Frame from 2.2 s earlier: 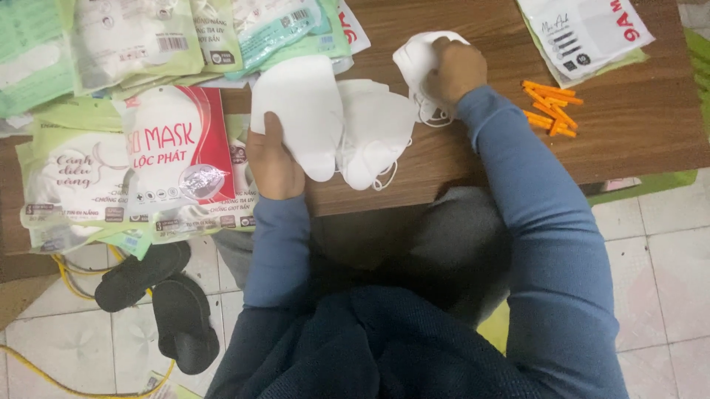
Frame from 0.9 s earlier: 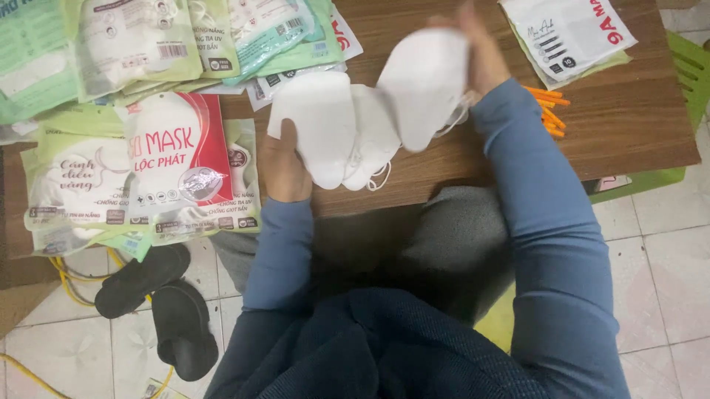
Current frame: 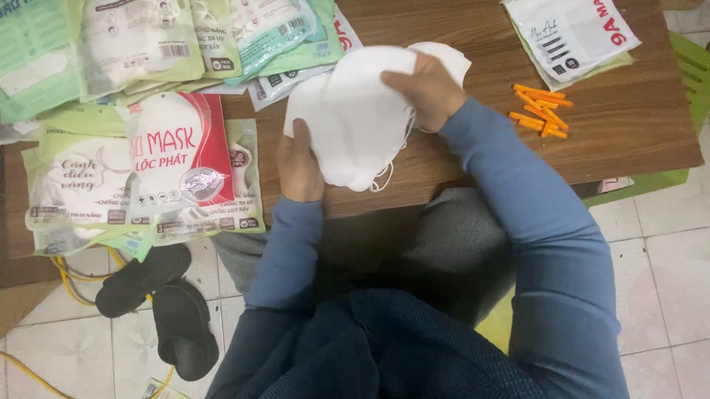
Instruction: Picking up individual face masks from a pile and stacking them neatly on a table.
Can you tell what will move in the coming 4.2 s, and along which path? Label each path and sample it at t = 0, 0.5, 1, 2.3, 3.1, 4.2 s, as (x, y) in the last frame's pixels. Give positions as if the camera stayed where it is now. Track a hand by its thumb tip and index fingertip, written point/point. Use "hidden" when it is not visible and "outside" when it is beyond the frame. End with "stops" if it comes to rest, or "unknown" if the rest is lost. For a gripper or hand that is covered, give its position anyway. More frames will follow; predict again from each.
stack of white face masks: (318, 131) (283, 113) (302, 121) (314, 117) (303, 118) (310, 122)
white face mask: (368, 105) (285, 111) (302, 121) hidden hidden hidden
white face mask: (442, 61) (442, 61) (419, 71) (320, 113) (303, 119) (311, 122)
white face mask: hidden hidden hidden (437, 77) (423, 82) (425, 81)
left hand: (298, 126)/(308, 113) (260, 124)/(264, 113) (261, 128)/(273, 113) (285, 122)/(292, 103) (268, 124)/(285, 114) (275, 128)/(282, 111)
right hand: (390, 82)/(379, 58) (413, 66)/(409, 63) (418, 93)/(424, 67) (362, 91)/(363, 76) (431, 68)/(433, 70) (427, 77)/(430, 69)

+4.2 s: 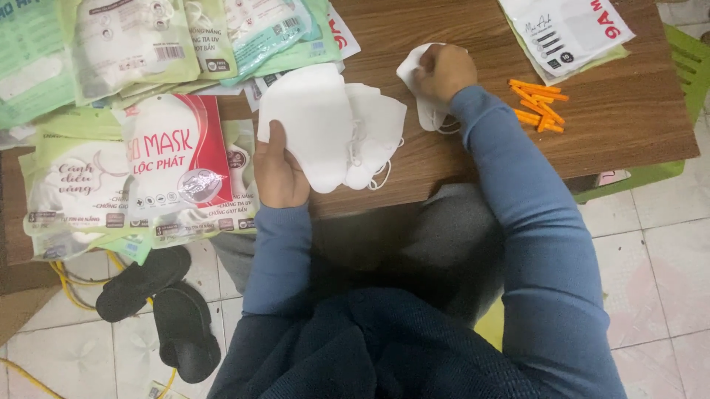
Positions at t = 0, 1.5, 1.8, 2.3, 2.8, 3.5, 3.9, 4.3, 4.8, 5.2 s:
stack of white face masks: (307, 122) (288, 118) (305, 123) (348, 136) hidden hidden hidden hidden hidden hidden
pile of white face masks: (375, 133) (375, 133) (375, 133) (375, 133) (376, 138) (377, 142) (429, 84) (435, 79) stops
white face mask: (422, 80) (289, 118) (305, 123) (348, 136) hidden hidden hidden hidden hidden hidden
white face mask: hidden (425, 88) (426, 78) (430, 60) (359, 121) (309, 118) (355, 126) (368, 126) stops
left hand: (273, 129)/(279, 112) (253, 129)/(269, 118) (270, 128)/(280, 113) (331, 134)/(336, 119) (333, 102)/(339, 97) (277, 113)/(279, 104) (330, 118)/(324, 103) (335, 112)/(343, 108) stops
right hand: (424, 75)/(427, 68) (411, 56)/(402, 49) (434, 73)/(451, 40) (438, 61)/(442, 35) (368, 114)/(361, 91) (360, 145)/(352, 116) (428, 96)/(424, 60) (435, 71)/(435, 27) (440, 74)/(438, 26) (444, 48)/(438, 39)

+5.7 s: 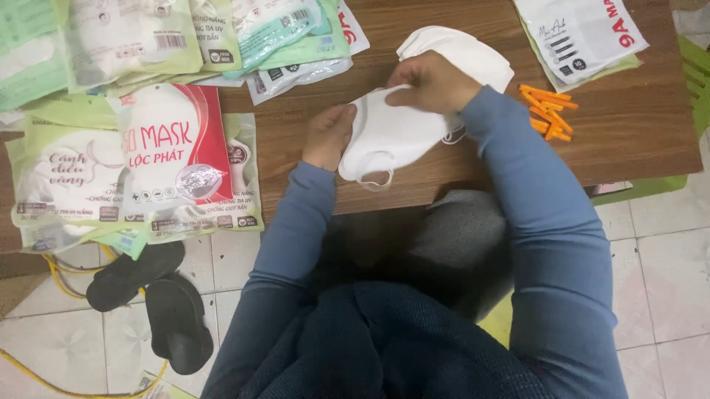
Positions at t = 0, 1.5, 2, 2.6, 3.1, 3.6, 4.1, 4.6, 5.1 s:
white face mask: (390, 133) (376, 132) (377, 133) (377, 133) (378, 134) (378, 132) hidden hidden hidden
white face mask: (464, 64) (464, 64) (464, 64) (464, 64) (455, 87) (455, 81) (395, 124) (380, 133) (378, 130)
right hand: (394, 101)/(393, 95) (438, 76)/(457, 28) (439, 81)/(449, 33) (440, 83)/(450, 41) (451, 75)/(454, 51) (463, 33)/(459, 27) (390, 86)/(389, 84) (379, 98)/(378, 96) (453, 74)/(453, 42)

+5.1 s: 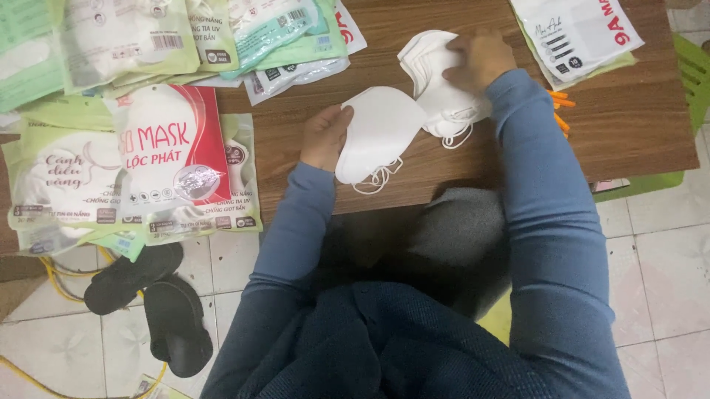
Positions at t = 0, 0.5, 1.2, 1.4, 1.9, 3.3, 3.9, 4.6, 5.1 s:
white face mask: (450, 84) (454, 85) (415, 121) (388, 135) (377, 132) (375, 138) hidden hidden hidden
white face mask: hidden hidden hidden (463, 81) (463, 81) (444, 78) (381, 138) (374, 134) (375, 136)
right hand: (453, 76)/(452, 43) (452, 78)/(454, 41) (396, 96)/(394, 89) (384, 109)/(381, 100) (408, 68)/(407, 60) (450, 68)/(447, 37) (380, 118)/(375, 102) (445, 83)/(455, 43) (444, 85)/(459, 41)

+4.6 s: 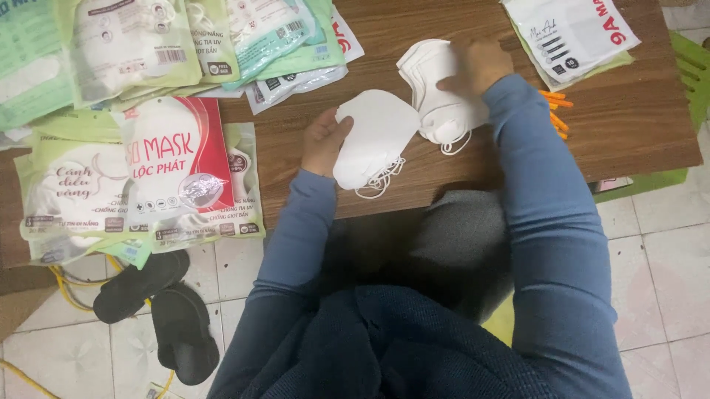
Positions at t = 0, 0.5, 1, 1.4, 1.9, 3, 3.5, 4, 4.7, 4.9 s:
white face mask: (448, 91) (448, 91) (447, 92) (421, 105) (382, 143) (375, 143) (374, 145) (375, 144) hidden hidden
white face mask: hidden hidden hidden hidden (453, 86) (453, 86) (453, 86) (448, 94) (396, 119) (382, 138)
left hand: (348, 123)/(340, 111) (348, 127)/(355, 120) (348, 129)/(355, 117) (345, 118)/(352, 114) (328, 111)/(343, 122) (346, 122)/(350, 123) stops
right hand: (445, 86)/(455, 46) (444, 88)/(459, 44) (447, 69)/(454, 53) (410, 97)/(406, 72) (375, 129)/(371, 105) (442, 96)/(452, 55) (440, 97)/(457, 48) (448, 89)/(454, 59) (393, 97)/(393, 92) (380, 111)/(379, 104)

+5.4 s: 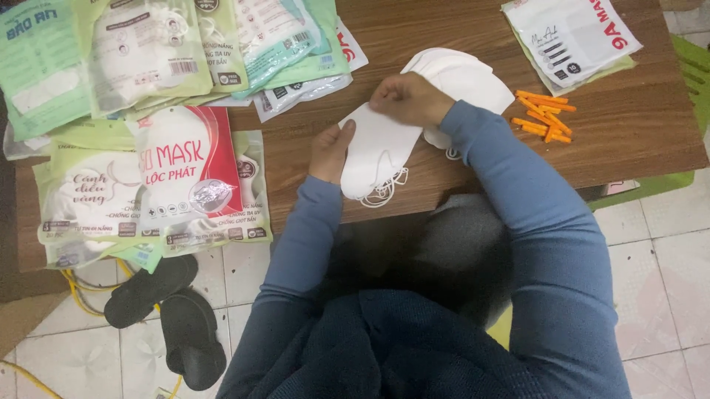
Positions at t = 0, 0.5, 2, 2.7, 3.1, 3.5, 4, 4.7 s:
pile of white face masks: (464, 82) (464, 82) (464, 82) (464, 82) (464, 82) (464, 82) (441, 76) (434, 77)
white face mask: (379, 146) (378, 146) (377, 153) (362, 157) hidden hidden hidden hidden
white face mask: (466, 82) (466, 82) (459, 101) (423, 142) (388, 157) (378, 146) stops
white face mask: hidden hidden hidden hidden (458, 91) (458, 91) (447, 76) (445, 74)
right hand: (376, 107)/(375, 108) (441, 95)/(450, 67) (473, 49)/(476, 42) (409, 88)/(402, 80) (378, 117)/(372, 107) (463, 120)/(459, 67) (440, 100)/(463, 47) (460, 57)/(458, 43)

